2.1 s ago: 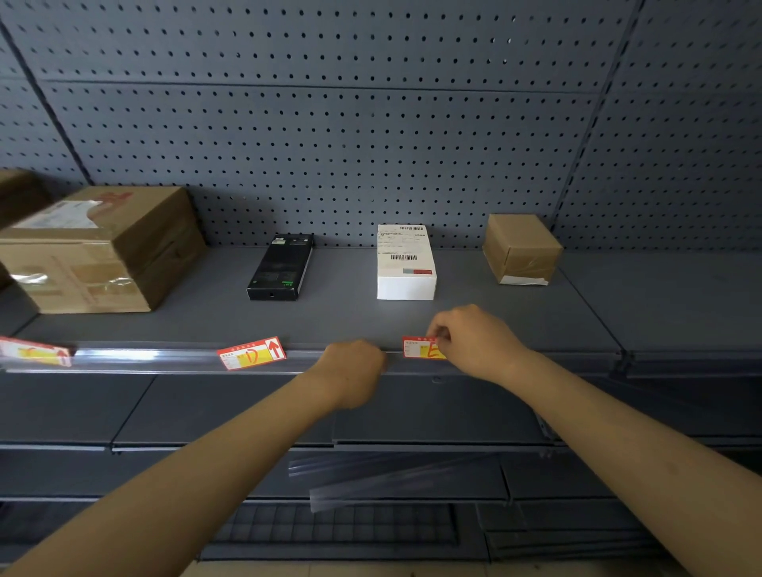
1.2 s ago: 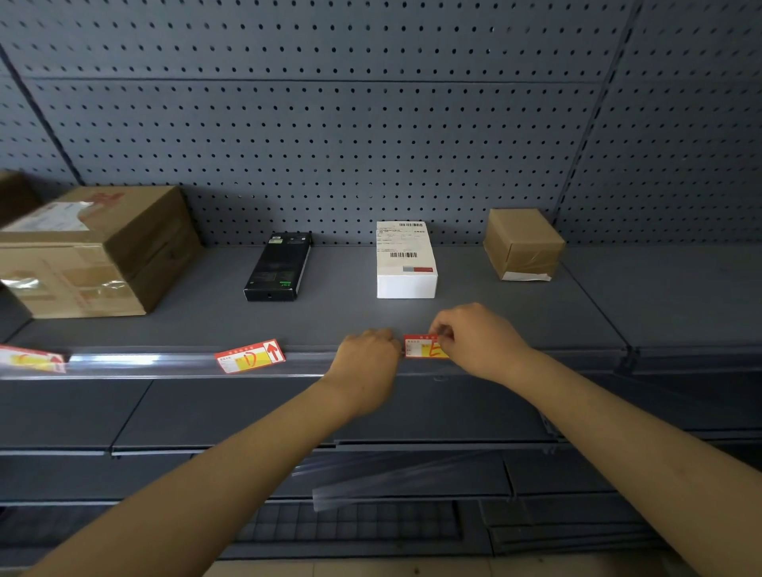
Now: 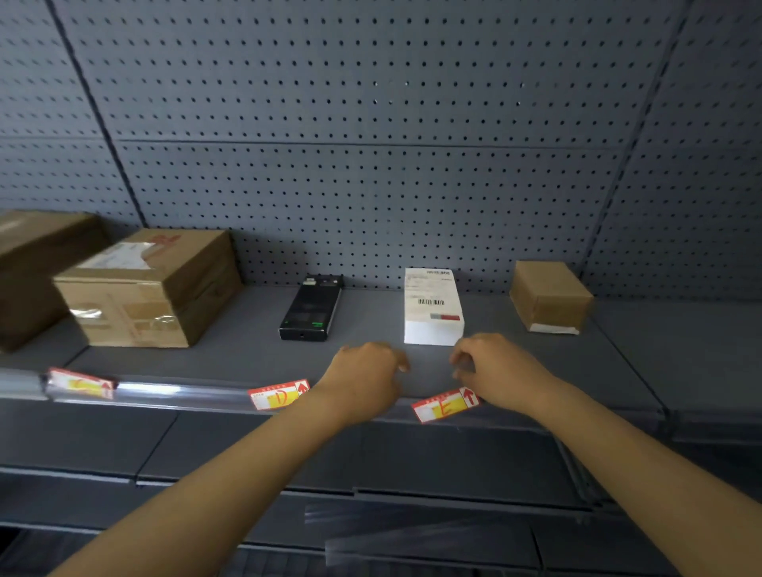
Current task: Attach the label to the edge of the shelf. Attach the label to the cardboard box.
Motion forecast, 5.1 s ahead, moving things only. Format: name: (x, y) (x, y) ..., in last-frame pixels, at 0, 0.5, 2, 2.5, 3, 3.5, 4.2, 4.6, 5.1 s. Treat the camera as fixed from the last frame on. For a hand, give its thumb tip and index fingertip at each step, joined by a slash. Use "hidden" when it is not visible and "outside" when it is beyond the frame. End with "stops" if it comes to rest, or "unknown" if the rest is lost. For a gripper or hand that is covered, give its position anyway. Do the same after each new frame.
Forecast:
red and yellow label F: hidden hidden outside outside outside outside outside (193, 540) outside
left hand: (394, 376)/(407, 362) (185, 349)/(195, 321) outside outside outside outside outside (229, 459)/(282, 429) (599, 536)/(637, 491)
right hand: (454, 368)/(450, 360) (280, 349)/(281, 334) outside outside outside outside outside (229, 573)/(246, 537) outside

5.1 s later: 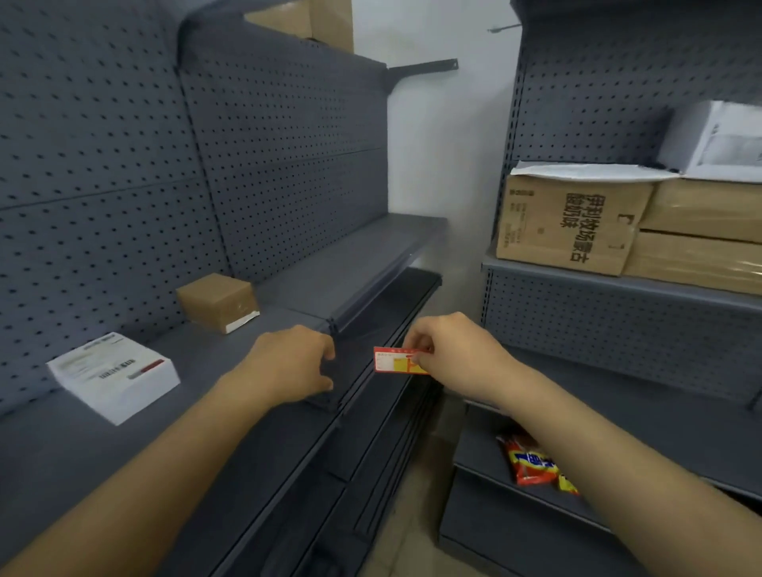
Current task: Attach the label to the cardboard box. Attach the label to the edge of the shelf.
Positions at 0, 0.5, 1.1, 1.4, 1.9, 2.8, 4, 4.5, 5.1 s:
red and yellow label F: (401, 360) (353, 312) (317, 319) (308, 327) (302, 324) (301, 325) (306, 341) (307, 345) (307, 352)
left hand: (336, 382)/(335, 351) (318, 333)/(308, 322) (291, 348)/(284, 343) (290, 346)/(287, 338) (284, 360)/(281, 358) (293, 358)/(288, 348) (283, 344)/(279, 332) (280, 347)/(281, 343) (285, 354)/(284, 352)
right hand: (417, 354)/(405, 351) (362, 308)/(355, 308) (320, 314)/(316, 317) (308, 324)/(306, 323) (304, 326)/(303, 322) (303, 325)/(303, 322) (312, 326)/(304, 330) (312, 332)/(302, 333) (313, 333)/(305, 343)

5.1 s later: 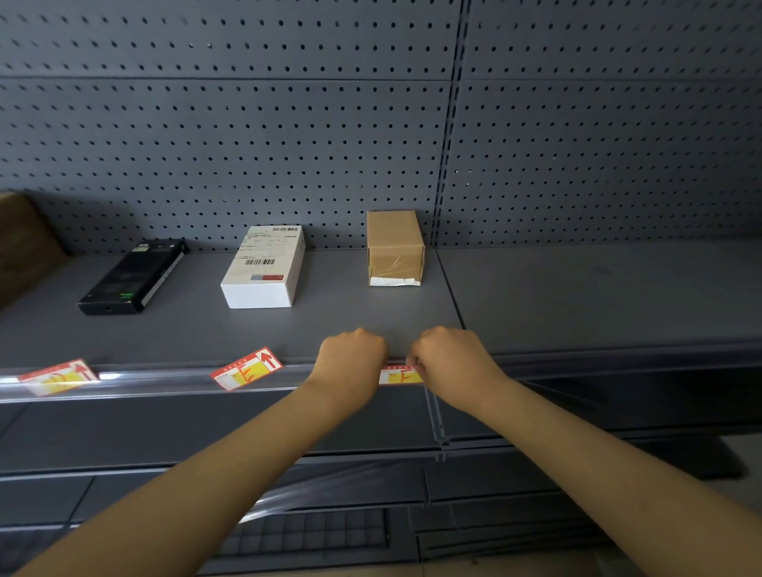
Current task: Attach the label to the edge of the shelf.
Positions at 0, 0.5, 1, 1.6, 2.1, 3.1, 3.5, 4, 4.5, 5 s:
red and yellow label E: (245, 369) (245, 369) (245, 369) (245, 369) (245, 369) (245, 369) (242, 374) (243, 380) (245, 381) (235, 380)
left hand: (371, 359)/(380, 352) (360, 364)/(367, 359) (368, 369)/(371, 360) (367, 367)/(371, 358) (370, 369)/(376, 362) (202, 372)/(223, 363) (193, 378)/(215, 366) (188, 378)/(209, 371) (199, 375)/(212, 369) (169, 376)/(195, 363)
right hand: (425, 359)/(410, 362) (429, 367)/(405, 366) (430, 359)/(412, 359) (446, 346)/(433, 346) (432, 369)/(419, 362) (299, 365)/(278, 337) (257, 354)/(254, 355) (260, 367)/(255, 366) (270, 377)/(258, 366) (252, 373)/(241, 372)

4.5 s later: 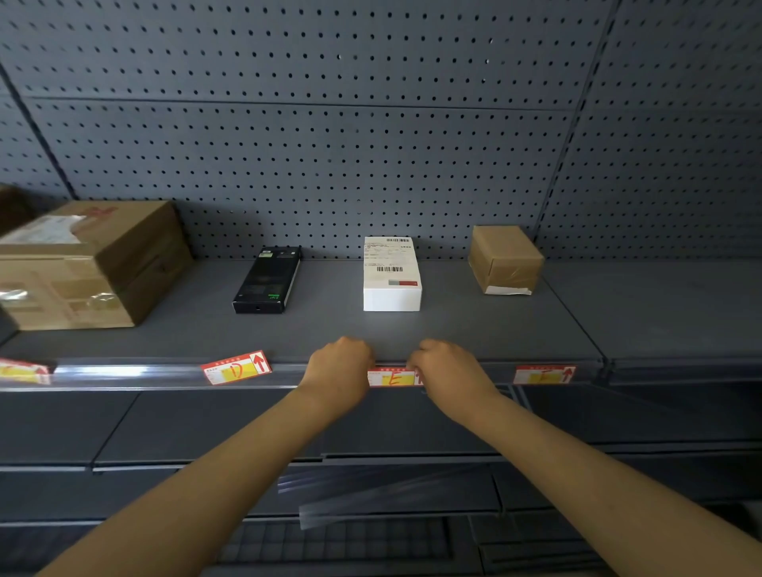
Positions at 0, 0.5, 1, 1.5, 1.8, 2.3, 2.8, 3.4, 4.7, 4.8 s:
red and yellow label D: (236, 368) (236, 368) (240, 367) (234, 374) (238, 376) (236, 379) (226, 378) (220, 379) (199, 379) (199, 379)
left hand: (363, 368)/(368, 365) (341, 369)/(356, 358) (198, 367)/(211, 355) (194, 364)/(211, 358) (198, 366)/(215, 362) (206, 369)/(220, 362) (174, 364)/(196, 361) (129, 380)/(159, 380) outside/(5, 367) outside/(14, 367)
right hand: (429, 372)/(412, 363) (416, 368)/(402, 367) (269, 352)/(258, 332) (243, 363)/(243, 356) (253, 374)/(254, 365) (260, 372)/(258, 366) (261, 330)/(256, 324) (246, 367)/(244, 365) (48, 368)/(45, 373) (55, 369)/(51, 375)

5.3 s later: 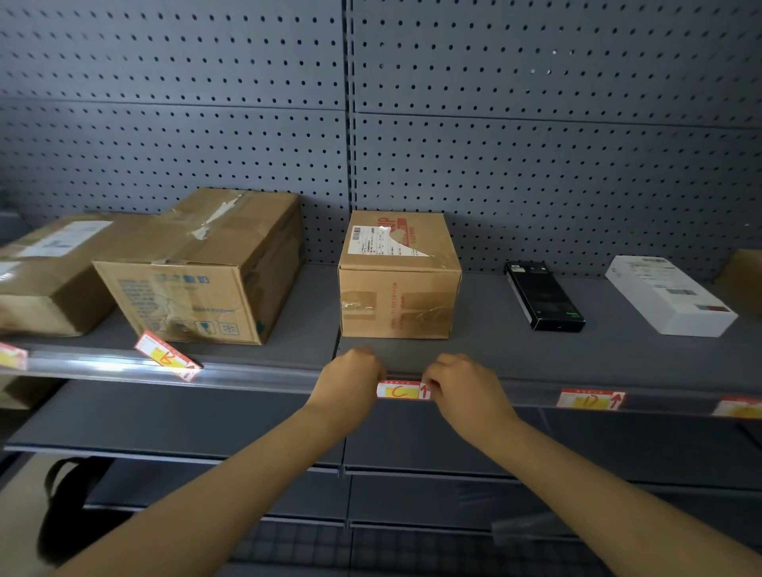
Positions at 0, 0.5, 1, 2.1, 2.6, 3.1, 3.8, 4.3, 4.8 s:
red and yellow label C: (402, 390) (401, 390) (381, 392) (339, 387) (339, 387) (339, 387) (339, 387) hidden hidden
red and yellow label B: (167, 356) (167, 356) (167, 356) (181, 366) (194, 372) (194, 376) (147, 370) (158, 373) (158, 373)
red and yellow label A: (12, 356) (12, 356) (12, 356) (12, 356) (12, 356) (12, 356) (12, 356) (17, 354) (28, 358)
left hand: (361, 372)/(379, 373) (357, 374)/(378, 372) (303, 386)/(328, 379) (129, 345)/(153, 347) (144, 368)/(165, 355) (147, 368)/(167, 362) (87, 365)/(115, 351) outside outside
right hand: (435, 380)/(425, 381) (440, 380)/(426, 383) (389, 369)/(384, 372) (185, 362)/(184, 360) (203, 355)/(198, 355) (207, 363)/(200, 365) (137, 352)/(138, 355) (1, 342)/(4, 335) outside/(1, 345)

